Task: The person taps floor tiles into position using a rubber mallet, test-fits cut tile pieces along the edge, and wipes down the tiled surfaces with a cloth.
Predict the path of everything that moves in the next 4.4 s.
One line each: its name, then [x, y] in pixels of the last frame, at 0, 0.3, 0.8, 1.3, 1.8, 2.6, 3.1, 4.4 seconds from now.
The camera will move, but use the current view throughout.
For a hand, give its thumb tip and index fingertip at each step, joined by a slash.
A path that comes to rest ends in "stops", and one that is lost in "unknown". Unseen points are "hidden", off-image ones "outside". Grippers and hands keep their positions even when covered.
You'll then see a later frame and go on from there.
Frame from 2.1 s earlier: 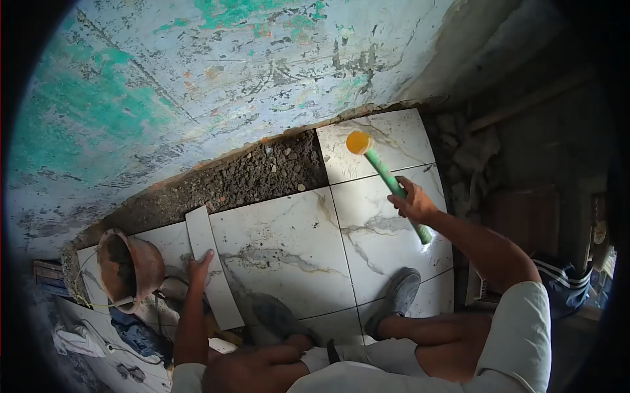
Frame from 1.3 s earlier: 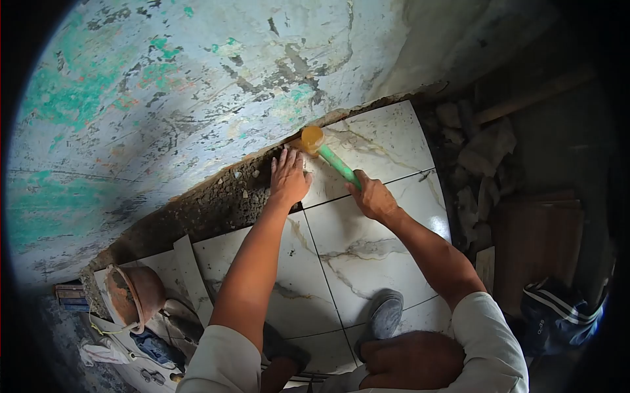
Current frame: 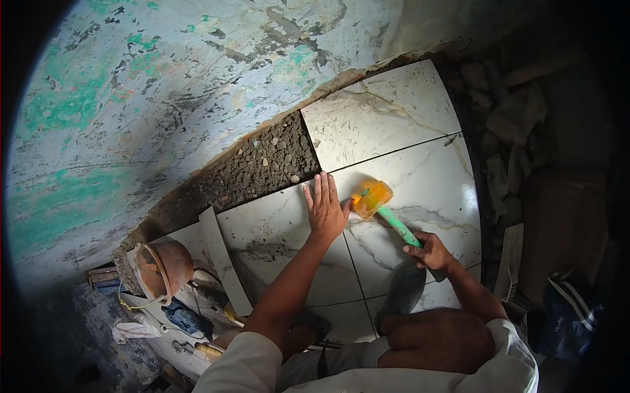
rubber mallet with amber head and green handle: [390, 218] [390, 145] [348, 121] [359, 120] [358, 122] [353, 122] [355, 121] [434, 115]
right hand: [404, 248]/[407, 242] [407, 181]/[416, 160] [372, 155]/[380, 135] [373, 157]/[383, 137] [372, 155]/[381, 138] [371, 157]/[381, 140] [374, 158]/[384, 144] [435, 139]/[439, 142]

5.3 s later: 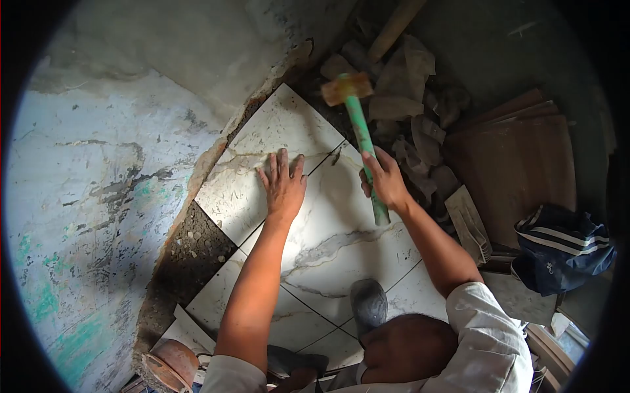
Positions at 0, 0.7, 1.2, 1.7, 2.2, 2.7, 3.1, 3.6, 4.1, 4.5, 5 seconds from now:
rubber mallet with amber head and green handle: [358, 126] [347, 161] [309, 124] [327, 117] [380, 189] [344, 150] [343, 142] [304, 136] [294, 161] [274, 138] [311, 143]
left hand: [302, 178]/[300, 157] [304, 176]/[300, 161] [280, 157]/[259, 127] [292, 157]/[260, 124] [238, 197]/[225, 186] [234, 235]/[234, 245] [236, 237]/[234, 246] [225, 250]/[214, 242] [259, 180]/[267, 143] [255, 159]/[260, 128] [263, 175]/[269, 129]
right hand: [364, 151]/[364, 164] [340, 181]/[336, 190] [298, 149]/[298, 155] [318, 140]/[317, 147] [381, 223]/[387, 220] [375, 154]/[373, 134] [358, 166]/[372, 149] [281, 155]/[282, 166] [267, 176]/[271, 180] [252, 156]/[255, 159] [281, 171]/[285, 175]

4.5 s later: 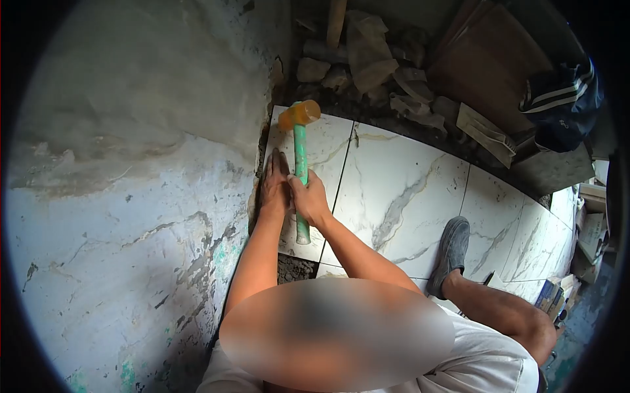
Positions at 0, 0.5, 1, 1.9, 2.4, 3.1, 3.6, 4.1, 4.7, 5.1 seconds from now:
rubber mallet with amber head and green handle: [300, 152] [336, 137] [359, 153] [391, 160] [367, 164] [363, 198] [351, 199] [300, 161] [301, 163] [297, 164]
left hand: [290, 181]/[279, 153] [307, 188]/[290, 148] [309, 161]/[307, 112] [306, 151]/[297, 106] [282, 248]/[280, 251] [309, 257]/[311, 259] [313, 255]/[312, 260] stops
right hand: [291, 176]/[294, 178] [326, 172]/[330, 174] [356, 187]/[364, 186] [384, 189]/[391, 190] [361, 188]/[366, 195] [356, 231]/[363, 226] [350, 229]/[359, 220] [297, 175]/[302, 182] [295, 181]/[300, 187] [297, 186]/[305, 189]

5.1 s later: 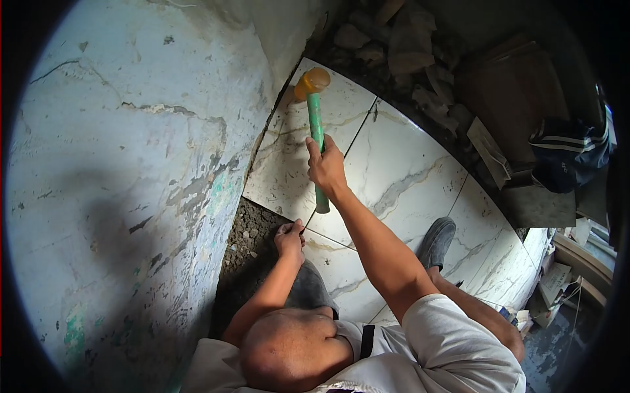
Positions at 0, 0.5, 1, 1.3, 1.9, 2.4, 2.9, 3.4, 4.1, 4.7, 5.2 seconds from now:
rubber mallet with amber head and green handle: [315, 118] [381, 140] [371, 162] [357, 118] [322, 112] [319, 130] [310, 144] [309, 152] [373, 199] [383, 190] [287, 236]
left hand: [300, 219]/[297, 225] [304, 221]/[298, 225] [309, 222]/[291, 225] [309, 222]/[292, 226] [307, 224]/[292, 227] [308, 223]/[291, 227] [306, 222]/[290, 227] [309, 223]/[292, 228] [291, 231]/[283, 227] [291, 234]/[280, 220] [269, 240]/[258, 228]
right hand: [310, 139]/[315, 146] [370, 161]/[371, 169] [362, 188]/[364, 192] [344, 143]/[343, 150] [320, 131]/[331, 136] [316, 157]/[328, 162] [311, 173]/[324, 177] [315, 181]/[328, 183] [366, 220]/[371, 212] [371, 214]/[373, 203] [311, 246]/[313, 236]

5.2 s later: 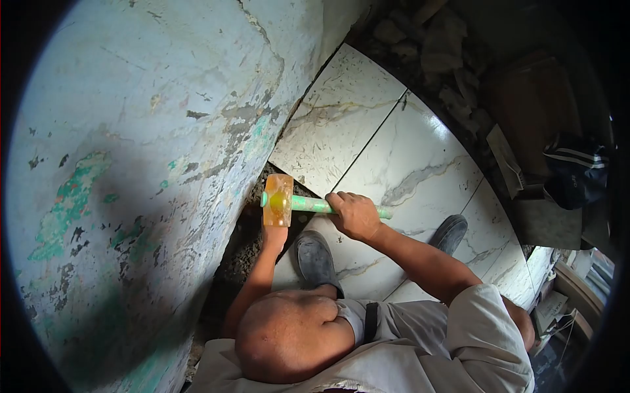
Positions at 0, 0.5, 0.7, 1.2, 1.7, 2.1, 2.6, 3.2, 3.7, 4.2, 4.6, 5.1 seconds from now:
rubber mallet with amber head and green handle: [307, 203] [318, 239] [313, 225] [310, 222] [315, 220] [368, 214] stops
small dark spacer stick: hidden hidden hidden hidden hidden hidden hidden [312, 200] [308, 196] [313, 197] [313, 197] [297, 201]
left hand: [287, 208]/[278, 194] [270, 211]/[268, 205] [264, 210]/[262, 202] [264, 197]/[265, 190] [273, 185]/[274, 179] [318, 200]/[307, 168] [319, 199]/[317, 173] [317, 199]/[311, 191] [312, 187]/[311, 192] [319, 191]/[320, 201] [320, 191]/[320, 200] [305, 197]/[303, 194]
right hand: [331, 214]/[335, 204] [340, 256]/[344, 241] [334, 245]/[337, 231] [325, 244]/[329, 231] [334, 242]/[339, 230] [383, 196]/[388, 183] [406, 96]/[410, 86] [406, 93]/[410, 89] [402, 91]/[407, 85] stops

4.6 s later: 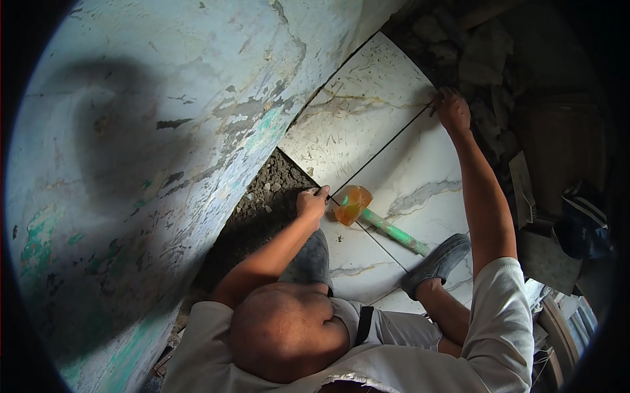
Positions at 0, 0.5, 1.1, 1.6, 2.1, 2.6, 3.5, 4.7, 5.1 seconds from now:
small dark spacer stick: [319, 192] [302, 193] [306, 195] [309, 193] [310, 192] [311, 191] hidden hidden [312, 196]
left hand: [328, 186]/[326, 196] [311, 191]/[309, 186] [313, 203]/[306, 188] [320, 202]/[309, 186] [320, 205]/[311, 184] [322, 204]/[314, 184] [335, 193]/[313, 185] [296, 201]/[288, 195] [318, 205]/[311, 191]
right hand: [433, 95]/[439, 92] [434, 95]/[440, 93] [433, 95]/[440, 92] [434, 95]/[439, 93] [433, 95]/[440, 94] [434, 95]/[440, 93] [409, 125]/[435, 98] [424, 124]/[444, 104] [420, 132]/[440, 115]

